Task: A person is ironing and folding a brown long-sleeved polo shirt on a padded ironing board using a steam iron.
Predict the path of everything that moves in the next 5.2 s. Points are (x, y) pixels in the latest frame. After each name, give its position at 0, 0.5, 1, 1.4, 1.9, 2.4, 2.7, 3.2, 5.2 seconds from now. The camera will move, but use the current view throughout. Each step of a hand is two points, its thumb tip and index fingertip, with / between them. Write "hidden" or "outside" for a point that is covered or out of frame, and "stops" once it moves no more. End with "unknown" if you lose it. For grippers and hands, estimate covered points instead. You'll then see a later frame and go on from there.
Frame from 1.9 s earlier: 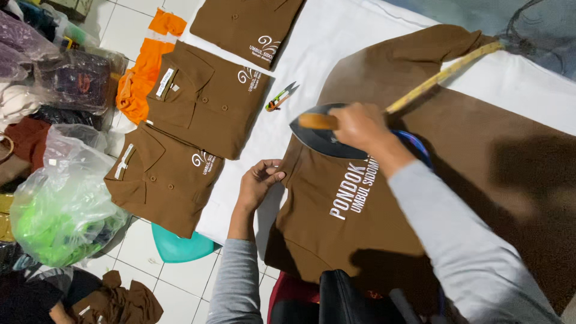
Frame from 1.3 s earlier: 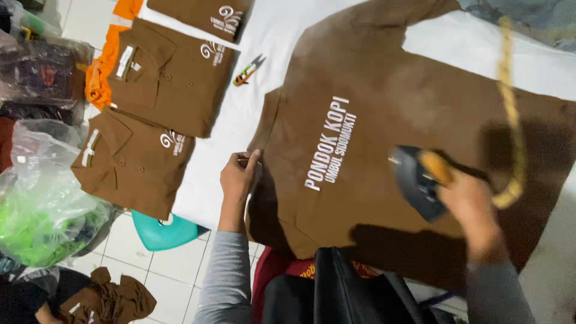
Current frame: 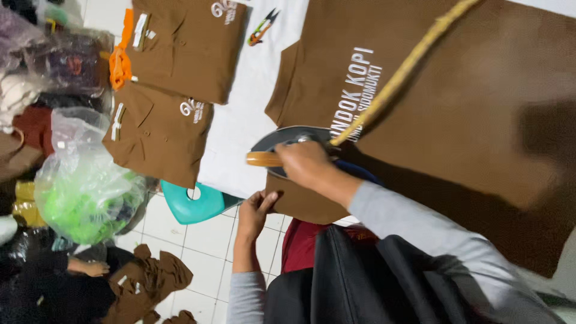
steam iron with wooden handle: (290, 153) (459, 187) outside outside (503, 255) (368, 207) (327, 186) (514, 226) outside
brown long-sleeved polo shirt: (419, 112) (415, 118) (420, 121) (417, 127) (417, 127) (433, 139) (428, 134) (429, 126) (412, 131)
left hand: (277, 197)/(274, 205) (271, 200)/(265, 212) (326, 207)/(313, 203) (350, 222)/(354, 214) (313, 235)/(312, 227) (270, 211)/(268, 213) (270, 208)/(266, 212) (270, 209)/(258, 209) (260, 220)/(256, 217)
right hand: (290, 168)/(285, 157) (467, 201)/(471, 198) outside outside (520, 277)/(514, 250) (365, 226)/(362, 210) (320, 197)/(316, 194) (526, 239)/(540, 232) outside

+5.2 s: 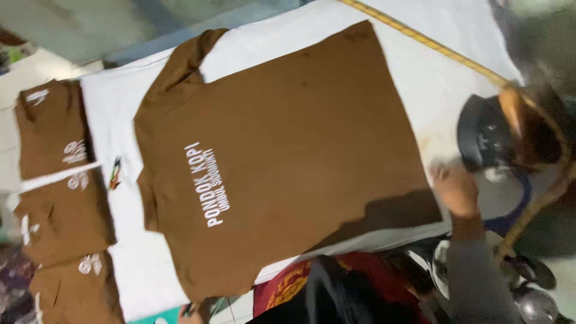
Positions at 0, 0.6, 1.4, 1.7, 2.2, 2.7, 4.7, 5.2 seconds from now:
brown long-sleeved polo shirt: (292, 157) (294, 143) (296, 131) (283, 129) (271, 135) (284, 132) (294, 129) (294, 129)
left hand: (213, 308)/(207, 308) (170, 302)/(177, 304) (170, 199)/(173, 197) (185, 237)/(182, 239) (176, 243)/(162, 237) (178, 233)/(165, 236) (168, 182)/(154, 180) (258, 201)/(242, 176)
right hand: (436, 168)/(444, 180) (452, 192)/(450, 176) (396, 144)/(405, 133) (248, 258)/(240, 243) (201, 177)/(211, 166) (186, 115)/(187, 109) (389, 124)/(385, 117) (378, 150)/(393, 128)

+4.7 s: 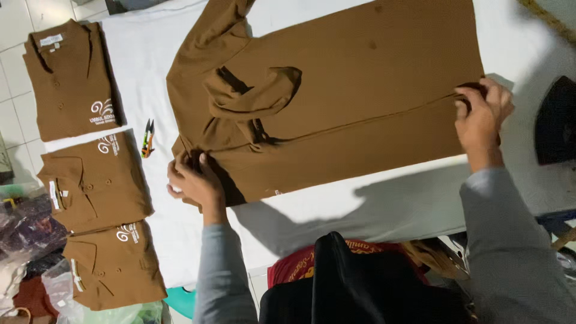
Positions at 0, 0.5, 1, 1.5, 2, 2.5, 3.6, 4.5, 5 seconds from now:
brown long-sleeved polo shirt: (333, 103) (332, 103) (326, 108) (312, 108) (276, 126) (283, 137) (276, 147) (278, 136) (310, 108)
left hand: (205, 161)/(189, 158) (304, 186)/(287, 159) (229, 182)/(202, 167) (228, 180)/(200, 164) (254, 154)/(228, 127) (223, 167)/(215, 144) (180, 166)/(184, 158) (200, 183)/(191, 157) (213, 186)/(198, 179)
right hand: (460, 106)/(457, 98) (443, 136)/(464, 111) (447, 132)/(466, 108) (280, 87)/(276, 73) (249, 111)/(254, 108) (249, 173)/(237, 168) (237, 175)/(237, 170) (268, 100)/(245, 99) unknown

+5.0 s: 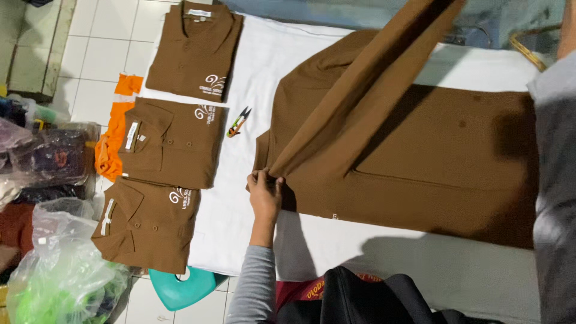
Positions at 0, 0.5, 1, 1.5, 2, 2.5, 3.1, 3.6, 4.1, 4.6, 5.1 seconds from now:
brown long-sleeved polo shirt: (400, 153) (416, 163) (414, 159) (410, 156) (411, 156) (418, 156) (411, 159) (414, 162) (405, 161) (389, 151) (393, 172)
left hand: (281, 184)/(270, 174) (274, 190)/(276, 180) (273, 194)/(278, 192) (360, 187)/(339, 161) (376, 196)/(351, 167) (383, 180)/(371, 154) (386, 182)/(372, 151) (313, 209)/(296, 186) (264, 145)/(259, 137) (275, 128)/(272, 113) (270, 127)/(267, 126)

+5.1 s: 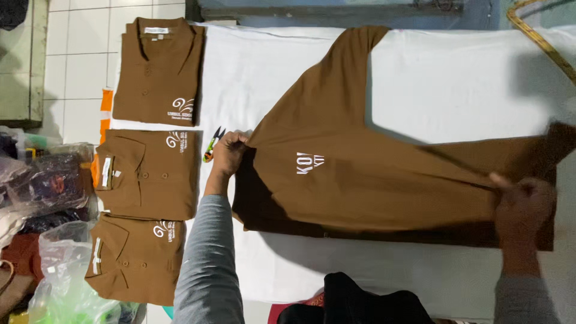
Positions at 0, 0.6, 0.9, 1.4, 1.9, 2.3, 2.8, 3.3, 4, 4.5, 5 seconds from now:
brown long-sleeved polo shirt: (387, 184) (385, 181) (381, 182) (398, 193) (398, 195) (413, 200) (390, 199) (404, 202) (406, 200) (404, 210) (413, 244)
left hand: (252, 146)/(248, 146) (249, 146)/(252, 145) (248, 145)/(253, 144) (246, 147)/(253, 149) (308, 177)/(293, 149) (290, 170)/(267, 145) (350, 212)/(346, 194) (346, 219)/(358, 201) (278, 178)/(279, 164) (282, 238)/(282, 218) (348, 270)/(348, 263)
right hand: (514, 191)/(494, 177) (372, 77)/(378, 79) (353, 97)/(366, 88) (345, 261)/(339, 262) (303, 175)/(305, 149) (311, 178)/(314, 150) (561, 229)/(547, 227) (561, 214)/(557, 219) (502, 187)/(514, 171) (310, 256)/(308, 256) (387, 277)/(381, 269)

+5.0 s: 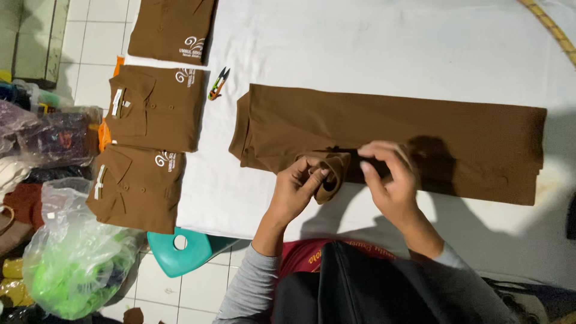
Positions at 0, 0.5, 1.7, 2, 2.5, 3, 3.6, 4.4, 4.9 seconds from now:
brown long-sleeved polo shirt: (387, 142) (401, 144) (394, 144) (395, 142) (392, 150) (392, 154) (402, 143) (407, 145) (402, 144)
left hand: (328, 175)/(329, 170) (371, 186)/(375, 156) (382, 166)/(386, 153) (399, 181)/(394, 171) (410, 180)/(406, 177) (257, 123)/(266, 118) (267, 107)/(270, 110) (329, 126)/(319, 108) (355, 149)/(341, 118)
right hand: (361, 169)/(356, 160) (364, 191)/(384, 196) (412, 172)/(410, 184) (402, 165)/(408, 167) (429, 211)/(433, 192) (492, 240)/(497, 255) outside (528, 138)/(538, 126) (493, 162)/(496, 160)

